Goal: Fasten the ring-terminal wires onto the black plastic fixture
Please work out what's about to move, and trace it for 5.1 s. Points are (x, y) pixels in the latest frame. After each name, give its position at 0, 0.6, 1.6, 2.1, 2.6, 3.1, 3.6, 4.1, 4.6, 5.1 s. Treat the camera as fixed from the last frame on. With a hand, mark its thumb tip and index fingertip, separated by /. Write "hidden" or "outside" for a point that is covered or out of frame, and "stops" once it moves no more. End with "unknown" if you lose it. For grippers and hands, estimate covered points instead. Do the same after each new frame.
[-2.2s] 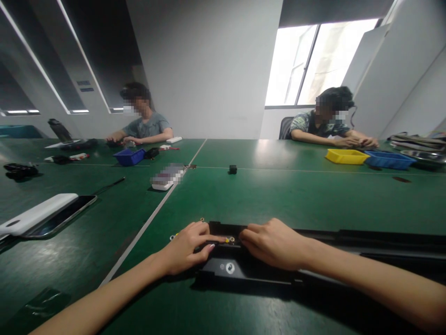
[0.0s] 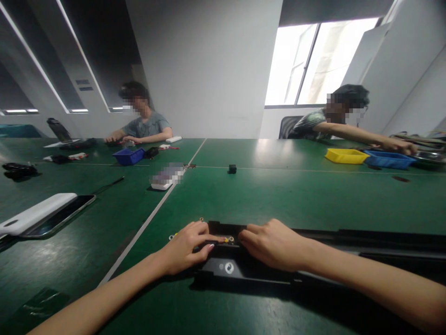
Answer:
right hand: (245, 244)/(249, 245) (247, 243)/(249, 245) (246, 244)/(249, 245) (247, 244)/(249, 246) (247, 245)/(250, 246) (247, 244)/(249, 246) (247, 241)/(248, 242) (249, 235)/(238, 237) stops

